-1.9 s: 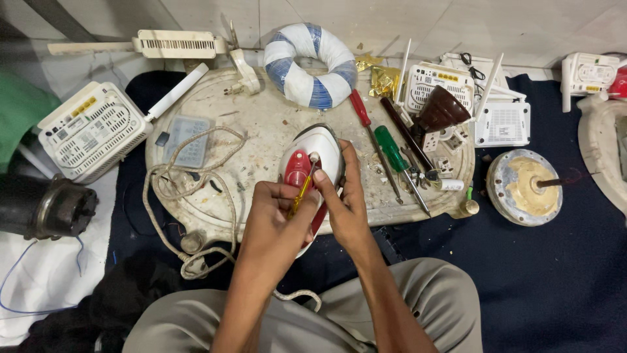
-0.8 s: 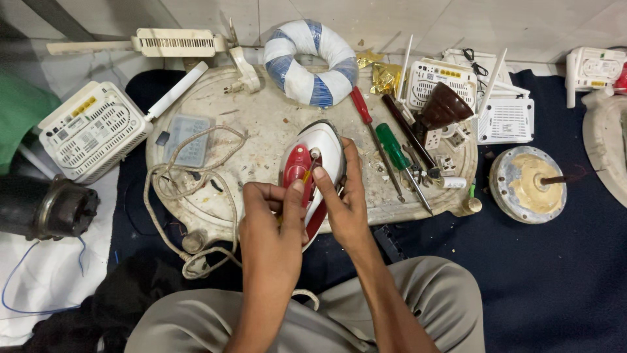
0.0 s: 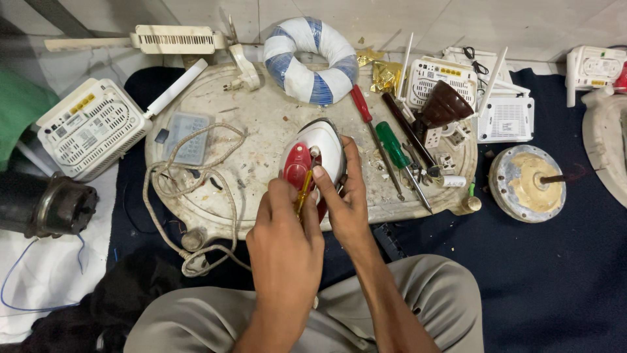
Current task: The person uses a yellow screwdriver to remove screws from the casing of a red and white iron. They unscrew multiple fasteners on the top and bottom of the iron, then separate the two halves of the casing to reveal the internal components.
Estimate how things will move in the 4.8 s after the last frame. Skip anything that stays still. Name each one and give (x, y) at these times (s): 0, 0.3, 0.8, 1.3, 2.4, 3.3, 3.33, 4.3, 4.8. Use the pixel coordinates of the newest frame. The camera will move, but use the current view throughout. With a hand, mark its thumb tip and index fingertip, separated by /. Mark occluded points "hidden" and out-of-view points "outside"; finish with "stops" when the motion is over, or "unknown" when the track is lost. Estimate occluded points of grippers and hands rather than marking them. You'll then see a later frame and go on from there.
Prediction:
left hand: (309, 195)/(293, 195) (310, 192)/(292, 200) (304, 191)/(285, 193) (300, 185)/(286, 194) (309, 191)/(292, 195) stops

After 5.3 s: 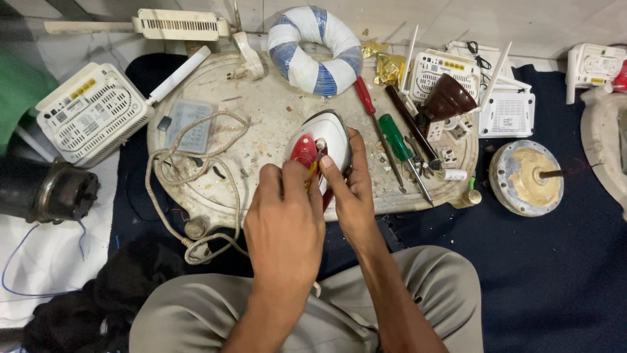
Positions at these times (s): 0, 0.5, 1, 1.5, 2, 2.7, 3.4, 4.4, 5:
left hand: (315, 178)/(301, 173) (308, 172)/(301, 176) (315, 177)/(306, 177) (306, 171)/(296, 172) (314, 175)/(303, 177) (310, 166)/(301, 176) (310, 173)/(298, 170) (317, 177)/(298, 179) (316, 180)/(295, 175)

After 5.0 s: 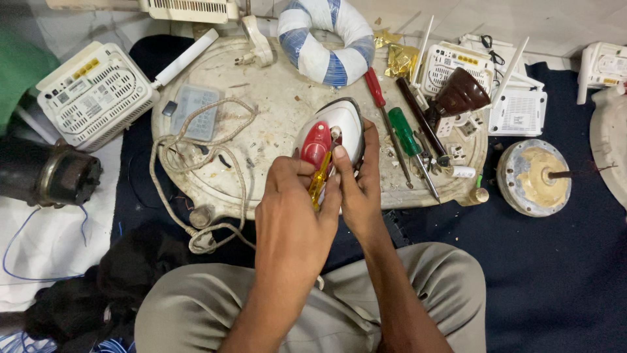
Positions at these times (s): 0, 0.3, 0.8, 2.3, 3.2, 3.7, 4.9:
left hand: (328, 174)/(306, 168) (326, 169)/(308, 167) (306, 159)/(301, 177) (331, 173)/(303, 167) (318, 165)/(305, 173) (317, 170)/(300, 167) (319, 171)/(297, 171)

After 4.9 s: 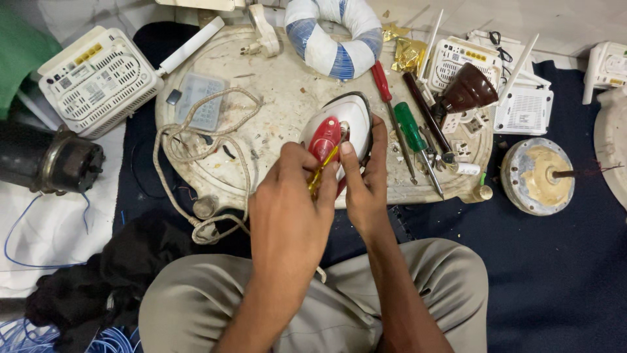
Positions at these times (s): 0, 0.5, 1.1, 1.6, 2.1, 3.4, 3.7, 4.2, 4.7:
red and white iron: (339, 142) (334, 143) (332, 147) (329, 142) (336, 142) (328, 143) (332, 142) (329, 142) (327, 141)
yellow screwdriver: (326, 162) (338, 142) (348, 136) (347, 124) (314, 134) (326, 158) (329, 155) (329, 154) (325, 150)
left hand: (329, 166)/(307, 166) (341, 153)/(334, 131) (340, 159)/(334, 137) (332, 153)/(328, 136) (326, 151)/(309, 121) (332, 186)/(327, 159) (332, 183)/(327, 158) (337, 185)/(328, 159) (331, 180)/(322, 155)
right hand: (345, 144)/(361, 113) (341, 153)/(366, 118) (339, 162)/(363, 123) (331, 156)/(357, 117) (343, 140)/(367, 112) (332, 148)/(360, 120) (335, 149)/(362, 123) (332, 146)/(361, 120) (327, 145)/(356, 118)

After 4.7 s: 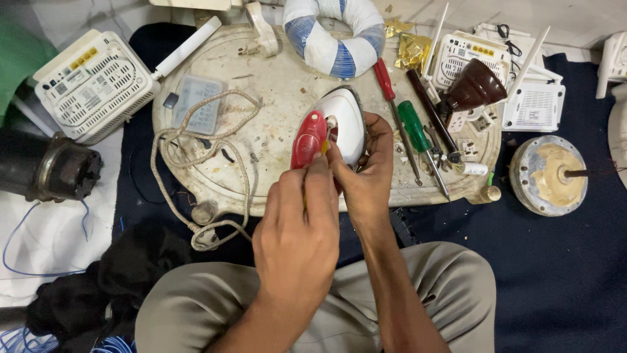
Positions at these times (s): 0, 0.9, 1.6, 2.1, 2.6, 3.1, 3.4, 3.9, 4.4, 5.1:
yellow screwdriver: (322, 153) (317, 153) (311, 157) (312, 157) (314, 159) (315, 163) (316, 161) (335, 140) (340, 133) (335, 130)
left hand: (328, 184)/(319, 158) (323, 171)/(305, 175) (319, 174)/(300, 167) (317, 170)/(300, 169) (325, 171)/(300, 164) (324, 171)/(302, 177) (323, 170)/(301, 176) (333, 156)/(326, 133) (321, 162)/(319, 134) (329, 153)/(316, 134)
right hand: (327, 145)/(357, 116) (327, 143)/(356, 114) (322, 144)/(352, 113) (324, 142)/(354, 112) (328, 146)/(356, 118) (328, 146)/(356, 118) (330, 147)/(355, 118) (324, 153)/(358, 118) stops

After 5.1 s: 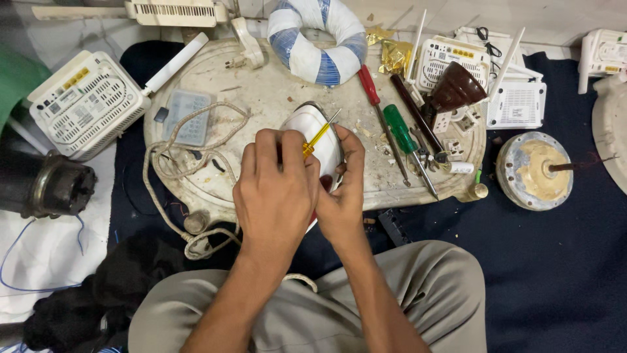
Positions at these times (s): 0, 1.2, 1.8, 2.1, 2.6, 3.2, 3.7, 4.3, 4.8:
red and white iron: (307, 155) (320, 152) stops
yellow screwdriver: (315, 139) (310, 161) (309, 164) (304, 164) (296, 167) (298, 167) (300, 171) (304, 164) (303, 165)
left hand: (310, 161)/(296, 144) (308, 198)/(305, 158) (310, 187)/(297, 162) (312, 180)/(289, 178) (305, 178)/(280, 174) (308, 185)/(287, 171) (308, 183)/(286, 171) (309, 175)/(288, 179) (309, 171)/(289, 176)
right hand: (308, 164)/(338, 131) (319, 151)/(350, 128) stops

